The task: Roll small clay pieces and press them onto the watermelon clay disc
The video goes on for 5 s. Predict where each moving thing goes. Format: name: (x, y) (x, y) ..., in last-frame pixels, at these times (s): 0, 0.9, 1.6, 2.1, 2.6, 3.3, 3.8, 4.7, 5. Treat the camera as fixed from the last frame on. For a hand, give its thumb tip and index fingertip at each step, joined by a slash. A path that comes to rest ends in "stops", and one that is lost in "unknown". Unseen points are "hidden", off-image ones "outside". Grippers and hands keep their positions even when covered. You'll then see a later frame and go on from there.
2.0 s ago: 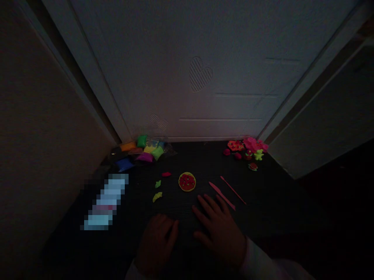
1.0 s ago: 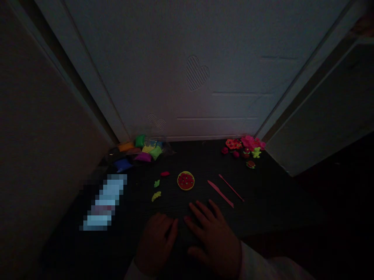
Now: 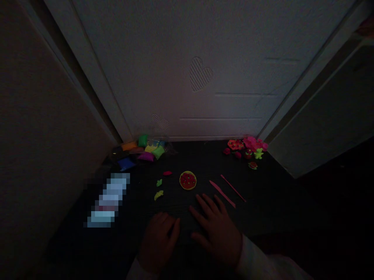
left hand: (177, 219)/(178, 229) (177, 221)/(178, 229) (178, 222)/(178, 230) (182, 227)/(178, 234) (182, 226)/(179, 233) (179, 224)/(179, 232) (180, 223)/(179, 231) (189, 208)/(192, 204) (190, 209)/(192, 206)
right hand: (194, 237)/(188, 210) (192, 237)/(186, 211) (199, 221)/(192, 206) unknown

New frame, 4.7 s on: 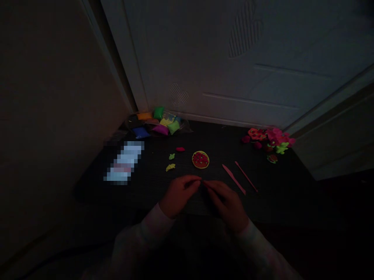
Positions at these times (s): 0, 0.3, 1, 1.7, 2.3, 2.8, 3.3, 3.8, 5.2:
left hand: (199, 183)/(203, 180) (201, 184)/(202, 182) (201, 187)/(203, 186) (200, 188)/(202, 187) stops
right hand: (210, 192)/(202, 183) (207, 191)/(200, 183) (204, 189)/(201, 188) stops

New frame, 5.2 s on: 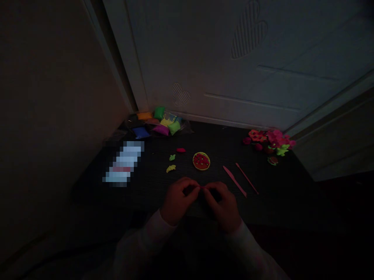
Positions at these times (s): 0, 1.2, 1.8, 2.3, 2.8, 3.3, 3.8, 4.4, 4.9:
left hand: (199, 189)/(200, 189) (200, 188)/(200, 187) (195, 183)/(198, 181) (196, 184)/(200, 184) (196, 184)/(200, 184) (207, 181)/(209, 176) (193, 173)/(211, 174) (204, 186)/(205, 183) (203, 188)/(202, 185)
right hand: (205, 191)/(204, 192) (206, 190)/(204, 192) (215, 194)/(212, 191) (207, 205)/(202, 187) (208, 206)/(202, 187) (216, 193)/(208, 175) (205, 194)/(201, 178) (211, 190)/(203, 182) (210, 190)/(208, 187)

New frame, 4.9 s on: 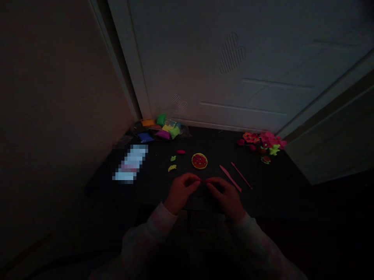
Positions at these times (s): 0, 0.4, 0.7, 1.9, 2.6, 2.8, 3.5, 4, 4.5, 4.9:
small red clay strip: (206, 181) (203, 186) (203, 188) (204, 189) (203, 188) (202, 187) (202, 187) hidden hidden hidden
left hand: (201, 183)/(200, 181) (195, 181)/(200, 178) (193, 189)/(205, 187) (194, 190)/(205, 188) (193, 188)/(201, 187) (193, 188)/(201, 186) (192, 184)/(200, 183) (193, 184)/(201, 183) stops
right hand: (208, 184)/(206, 182) (209, 190)/(204, 189) (211, 195)/(204, 190) (210, 201)/(202, 191) (211, 200)/(205, 190) (207, 202)/(201, 187) (209, 202)/(201, 184) (208, 206)/(200, 186) (208, 206)/(199, 186) (209, 207)/(201, 183)

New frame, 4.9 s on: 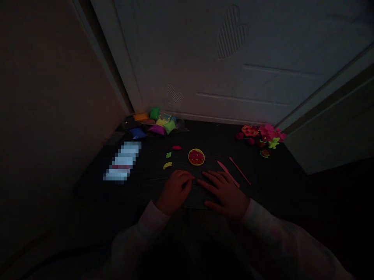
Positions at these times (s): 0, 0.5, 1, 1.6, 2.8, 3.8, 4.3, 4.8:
left hand: (191, 181)/(197, 180) (192, 182)/(197, 181) (192, 181)/(197, 180) (193, 182)/(198, 181) (197, 187)/(199, 185) (195, 185)/(198, 185) stops
right hand: (206, 204)/(198, 181) (209, 189)/(200, 181) (206, 191)/(203, 180) (203, 188)/(202, 184) (200, 187)/(199, 186) stops

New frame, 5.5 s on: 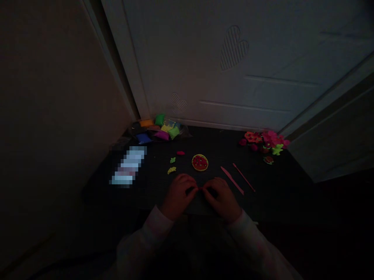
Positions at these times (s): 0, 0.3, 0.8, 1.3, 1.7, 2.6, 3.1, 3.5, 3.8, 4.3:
left hand: (198, 189)/(200, 189) (197, 190)/(199, 189) (196, 189)/(198, 189) (195, 186)/(195, 188) (189, 188)/(200, 184) (188, 193)/(198, 185) stops
right hand: (204, 191)/(203, 191) (205, 190)/(203, 190) (204, 191)/(203, 190) (210, 186)/(206, 183) (209, 193)/(200, 187) (209, 192)/(202, 184) (206, 193)/(199, 186) stops

